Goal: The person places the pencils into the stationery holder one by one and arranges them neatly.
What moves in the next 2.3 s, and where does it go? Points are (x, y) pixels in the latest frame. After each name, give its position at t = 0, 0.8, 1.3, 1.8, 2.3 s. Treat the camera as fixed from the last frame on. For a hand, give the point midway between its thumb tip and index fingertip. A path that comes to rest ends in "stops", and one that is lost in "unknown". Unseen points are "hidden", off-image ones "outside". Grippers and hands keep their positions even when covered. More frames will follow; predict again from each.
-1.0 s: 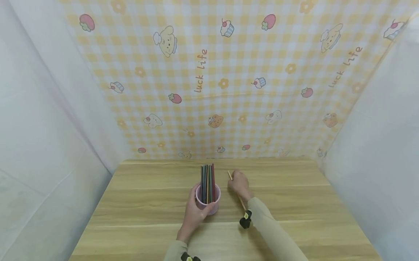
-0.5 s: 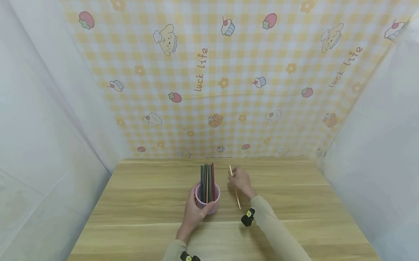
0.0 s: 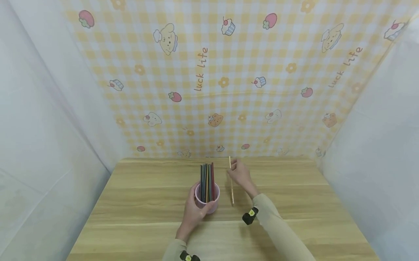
light orange pencil: (231, 181) (231, 168) (223, 161) (213, 175) (208, 185)
right hand: (228, 168) (232, 155) (225, 151) (213, 162) (207, 174)

